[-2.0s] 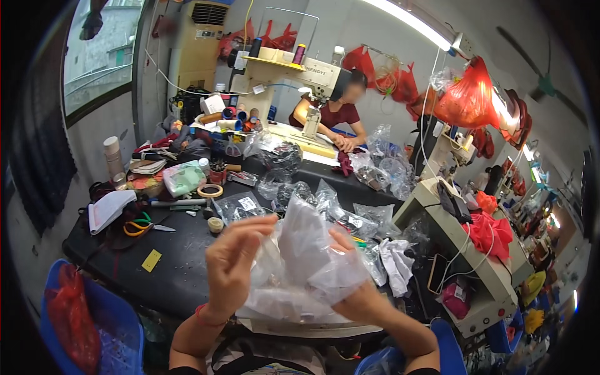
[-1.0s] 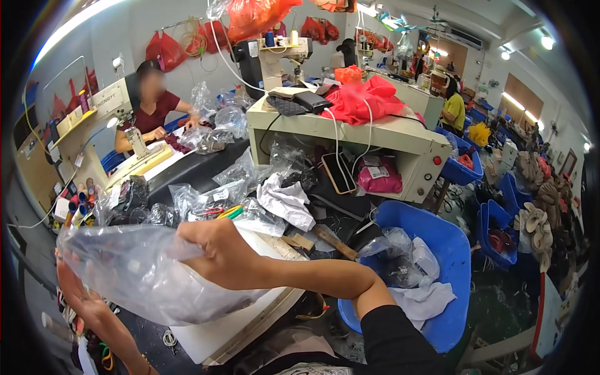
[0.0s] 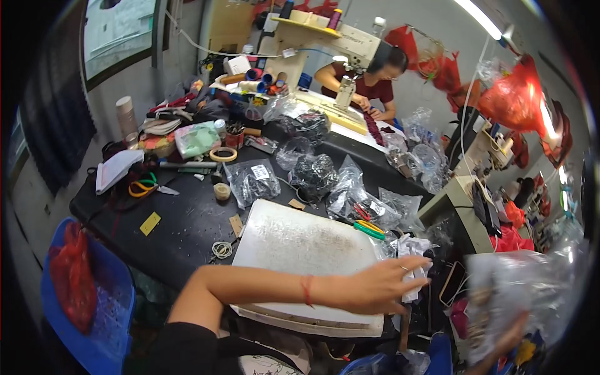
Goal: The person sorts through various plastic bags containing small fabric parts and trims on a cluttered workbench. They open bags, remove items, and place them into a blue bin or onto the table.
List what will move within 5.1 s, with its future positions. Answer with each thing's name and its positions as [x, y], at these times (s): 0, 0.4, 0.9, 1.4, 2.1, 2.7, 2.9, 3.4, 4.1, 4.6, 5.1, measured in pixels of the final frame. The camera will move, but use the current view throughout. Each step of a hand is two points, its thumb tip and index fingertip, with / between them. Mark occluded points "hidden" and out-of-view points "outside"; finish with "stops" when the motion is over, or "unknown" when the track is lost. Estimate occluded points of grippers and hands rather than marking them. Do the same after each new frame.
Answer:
large clear plastic bag with white contents: [520, 295] [538, 289] [536, 302] [531, 282] stops
left hand: [401, 306]/[424, 278] [265, 249]/[272, 229] [248, 265]/[255, 247] [222, 264]/[226, 249] [250, 247]/[258, 236] [262, 257]/[269, 243] [262, 257]/[268, 243] [263, 257]/[268, 244] [267, 258]/[271, 244] [264, 255]/[269, 242] [262, 257]/[267, 245]
right hand: [512, 300]/[512, 297] [526, 292]/[526, 301] [516, 296]/[515, 297] [455, 246]/[459, 239] [352, 210]/[368, 205] [375, 182]/[384, 174] [379, 166]/[387, 158] [391, 192]/[402, 187] [313, 139]/[323, 124] [346, 163]/[356, 155] [401, 180]/[420, 174]

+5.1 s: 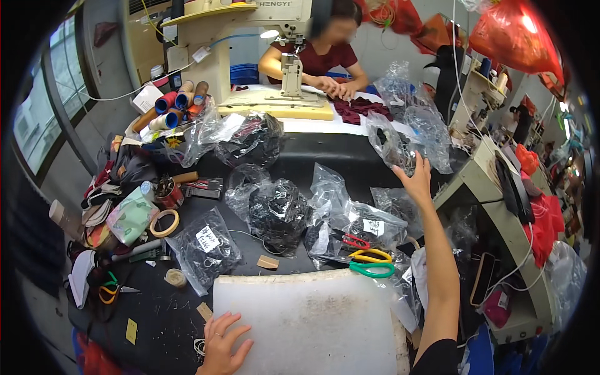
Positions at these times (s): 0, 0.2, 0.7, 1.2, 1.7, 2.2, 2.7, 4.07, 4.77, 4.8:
crumpled white cloth: [420, 274] [420, 274] [420, 274] [420, 274] [420, 274] [420, 274] [434, 280] [440, 266] [436, 269] [435, 269]
small labelled bag of dark metal parts: [403, 291] [403, 291] [403, 291] [403, 291] [403, 291] [403, 291] [403, 291] [411, 287] [355, 341] [350, 343]
clear bag of brown trims: [393, 144] [393, 143] [390, 152] [400, 150] [398, 157] stops
bulging clear bag of black parts: [277, 214] [277, 214] [277, 214] [277, 214] [277, 214] [275, 208] [261, 212] [264, 217] stops
right hand: [395, 169]/[417, 151] [381, 175]/[403, 148] unknown

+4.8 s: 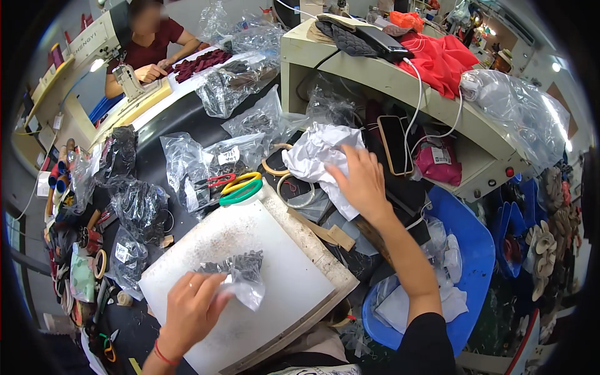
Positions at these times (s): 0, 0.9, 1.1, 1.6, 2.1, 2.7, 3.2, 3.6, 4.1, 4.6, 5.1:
large clear plastic bag with white contents: [520, 114] [520, 114] [520, 114] [520, 110] [539, 148] [243, 173] [218, 208] [201, 175] [207, 189] [208, 201] [211, 203]
small labelled bag of dark metal parts: [236, 276] [237, 284] [246, 287] [243, 290] [235, 314] stops
left hand: [233, 292]/[225, 275] [245, 321]/[235, 297] [226, 298]/[225, 279] [218, 290]/[220, 274] [253, 281]/[260, 255] [189, 197]/[197, 174] [240, 307]/[241, 290] [185, 200]/[193, 146] [223, 220]/[200, 161] [249, 239]/[235, 199] [249, 244]/[245, 207]
right hand: [332, 172]/[343, 153] [331, 205]/[359, 178] [335, 210]/[354, 185] [530, 103]/[531, 118] unknown

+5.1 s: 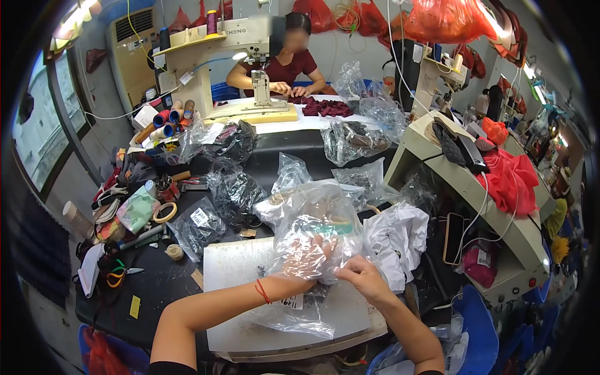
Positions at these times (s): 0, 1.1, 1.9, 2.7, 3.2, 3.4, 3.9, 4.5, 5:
large clear plastic bag with white contents: [312, 223] [306, 218] [314, 218] [314, 210] [317, 212] [322, 210] [333, 208] stops
left hand: [319, 267]/[333, 239] [317, 279]/[326, 239] [309, 273]/[339, 252] [316, 277]/[319, 269] [327, 283]/[321, 273] [317, 249]/[314, 250] [305, 243]/[301, 232] [299, 238]/[291, 235] [313, 242]/[309, 239]
right hand: [338, 272]/[341, 271] [367, 271]/[374, 281] [366, 270]/[370, 283] [362, 261]/[356, 270] [370, 257]/[362, 256] [380, 253]/[369, 245] [399, 245]/[374, 239] [368, 269]/[364, 256] [344, 282]/[355, 271]

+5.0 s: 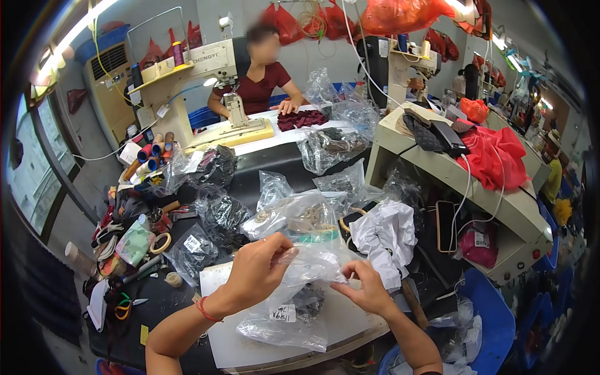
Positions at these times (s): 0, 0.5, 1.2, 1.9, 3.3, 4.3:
clear zip bag with white-wrapped trims: [314, 265] [292, 242] [294, 266] [305, 246] [294, 252] [320, 256]
crumpled white cloth: [384, 236] [384, 236] [384, 236] [370, 234] [299, 111] [329, 237]
left hand: [291, 254]/[287, 251] [255, 222]/[257, 228] [234, 203]/[242, 219] [255, 213]/[264, 229] [269, 197]/[285, 203] [265, 216]/[278, 198]
right hand: [334, 288]/[345, 275] [345, 275]/[352, 269] [324, 313]/[337, 305] [363, 263]/[389, 237] [307, 152]/[306, 140] [350, 263]/[346, 256]

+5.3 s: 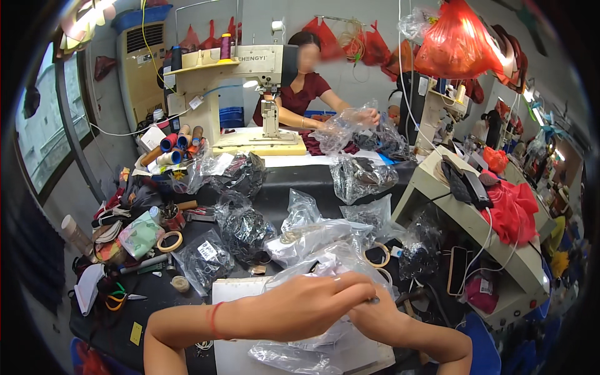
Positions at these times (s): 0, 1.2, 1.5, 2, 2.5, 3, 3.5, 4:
clear zip bag with white-wrapped trims: [337, 277] [365, 275] [349, 296] [402, 299] [398, 315] [560, 195] [530, 191] [542, 196]
crumpled white cloth: hidden [354, 264] [340, 280] [462, 245] [522, 213] [550, 193] hidden hidden
small labelled bag of dark metal parts: [295, 354] [295, 354] [295, 354] [295, 354] [295, 354] [295, 354] [295, 354] [300, 342]
left hand: [340, 295]/[355, 278] [294, 230]/[288, 229] [279, 245]/[287, 241] [390, 272]/[392, 266] [377, 314]/[385, 310] [313, 294]/[326, 284] [258, 337]/[262, 318] [278, 360]/[295, 343]
right hand: [347, 307]/[338, 288] [458, 245]/[461, 247] [431, 284]/[454, 253] [379, 279]/[397, 253] [365, 310]/[372, 287] [575, 184]/[578, 179] [521, 216]/[537, 208] [337, 291]/[348, 259]

